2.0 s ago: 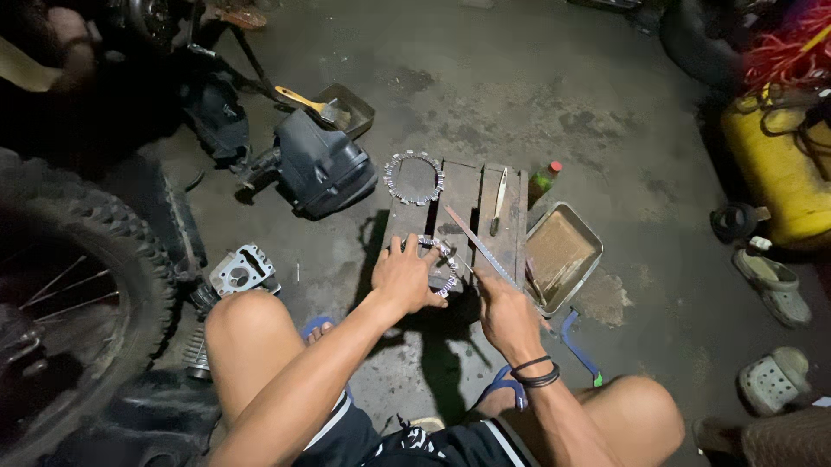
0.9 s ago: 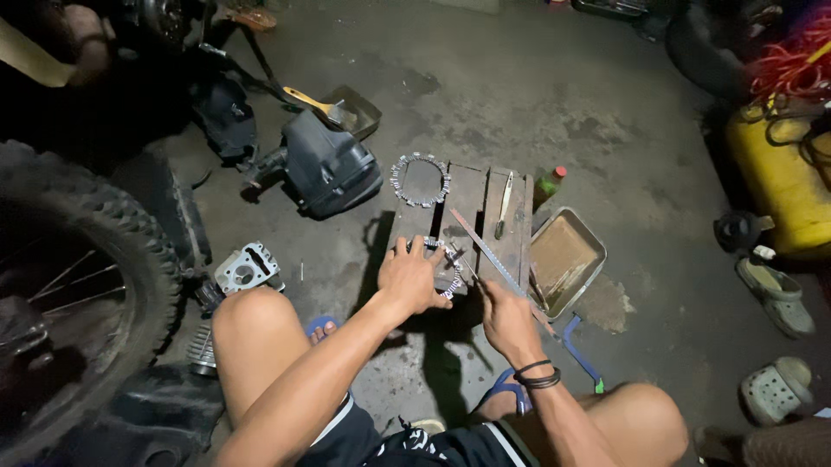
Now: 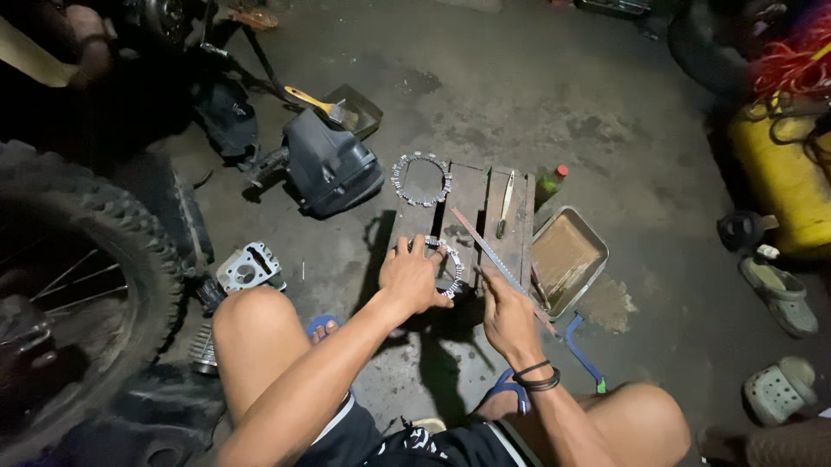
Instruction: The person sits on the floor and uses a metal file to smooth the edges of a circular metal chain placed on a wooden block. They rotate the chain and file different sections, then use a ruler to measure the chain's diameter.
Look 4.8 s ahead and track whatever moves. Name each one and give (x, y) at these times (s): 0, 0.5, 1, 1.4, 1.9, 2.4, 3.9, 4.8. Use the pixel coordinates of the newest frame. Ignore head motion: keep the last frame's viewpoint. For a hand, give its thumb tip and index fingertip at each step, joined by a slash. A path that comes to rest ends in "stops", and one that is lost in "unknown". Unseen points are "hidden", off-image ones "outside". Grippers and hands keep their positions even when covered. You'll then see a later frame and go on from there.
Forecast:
metal T-handle tool: (483, 283) (482, 280) (486, 281) (521, 265) (515, 290) (495, 292) (498, 296) (499, 288)
right hand: (485, 283)/(477, 275) (486, 286)/(477, 275) (492, 282)/(482, 279) (512, 268)/(511, 276) (499, 277)/(491, 281) (480, 279)/(476, 286) (483, 277)/(476, 289) (486, 275)/(478, 280)

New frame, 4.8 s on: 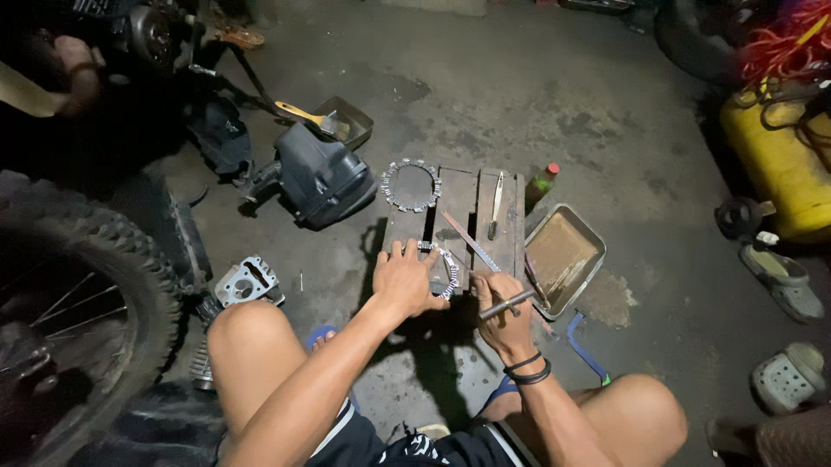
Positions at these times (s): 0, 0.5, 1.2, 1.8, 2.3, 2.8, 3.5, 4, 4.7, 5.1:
metal T-handle tool: (491, 289) (491, 285) (492, 285) (512, 250) (515, 215) (511, 217) (520, 230) stops
long flat hacksaw blade: (492, 266) (492, 266) (492, 266) (492, 266) (492, 266) (492, 266) (506, 263) (529, 243) (521, 303) (521, 306)
left hand: (449, 304)/(435, 253) (449, 304)/(435, 252) (448, 303)/(435, 252) (449, 306)/(434, 252) (448, 307)/(434, 253) (450, 308)/(435, 252) (450, 304)/(431, 243) (451, 305)/(430, 245) (427, 265)/(422, 257) (421, 263)/(421, 254)
right hand: (478, 277)/(470, 283) (481, 270)/(471, 280) (478, 267)/(470, 283) (513, 248)/(516, 250) (514, 212)/(521, 212) (505, 225)/(507, 220) (488, 258)/(498, 253) (515, 249)/(520, 238) (496, 280)/(493, 270) (487, 286)/(481, 265)

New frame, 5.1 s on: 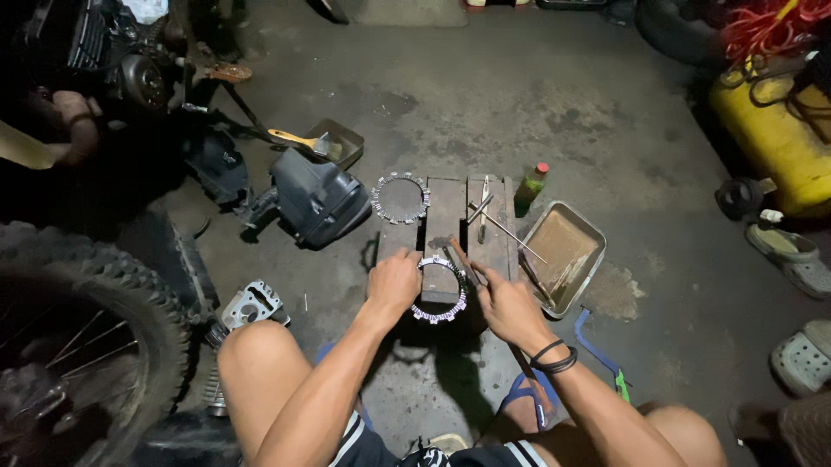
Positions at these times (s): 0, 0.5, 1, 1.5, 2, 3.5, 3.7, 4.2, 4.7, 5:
toothed metal clutch plate ring: (436, 289) (435, 289) (433, 285) (451, 289) stops
long flat hacksaw blade: (495, 309) (496, 301) (499, 316) (485, 331) (475, 333) (468, 337) stops
left hand: (417, 273)/(416, 265) (413, 276)/(411, 266) (414, 273)/(404, 266) (430, 278)/(428, 266) (432, 275)/(435, 273) (429, 283)/(440, 267) (428, 284)/(439, 267) (434, 273)/(434, 273) (432, 276)/(439, 268) (431, 279)/(438, 267)
right hand: (479, 291)/(472, 271) (491, 284)/(486, 270) (488, 298)/(485, 288) (475, 317)/(468, 292) (465, 317)/(457, 291) (453, 310)/(448, 286) (458, 315)/(453, 291) stops

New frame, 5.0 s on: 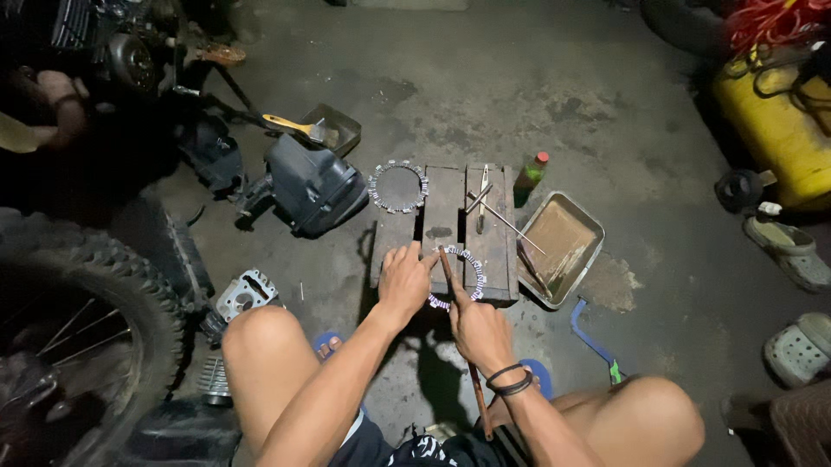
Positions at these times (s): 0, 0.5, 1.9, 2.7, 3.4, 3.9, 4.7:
long flat hacksaw blade: (464, 332) (464, 330) (463, 333) (465, 335) (469, 338) (493, 331) (479, 335)
right hand: (455, 309)/(452, 281) (456, 305)/(451, 278) (455, 304)/(448, 276) (458, 307)/(450, 284) (460, 311)/(452, 285) (484, 295)/(479, 274) (456, 286)/(449, 264)

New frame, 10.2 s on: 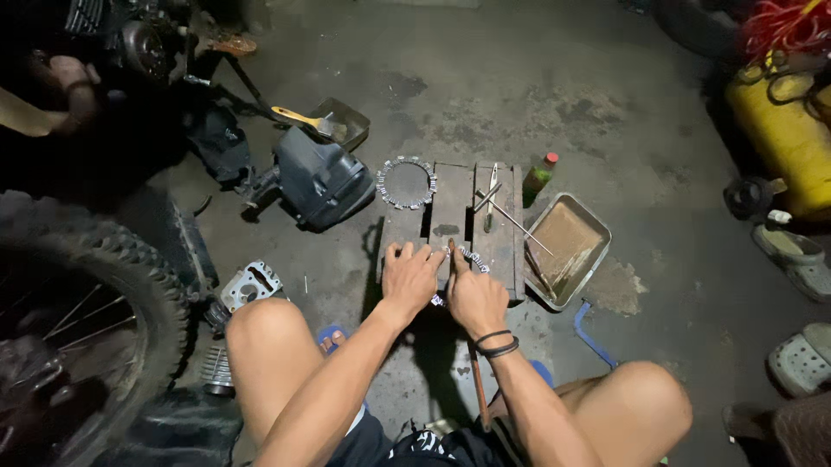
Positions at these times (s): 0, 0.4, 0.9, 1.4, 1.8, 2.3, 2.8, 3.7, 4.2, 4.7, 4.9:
long flat hacksaw blade: (469, 330) (480, 337) (472, 337) (470, 335) (469, 335) (490, 337) (489, 337) (489, 337) (490, 339) (486, 338) (478, 337)

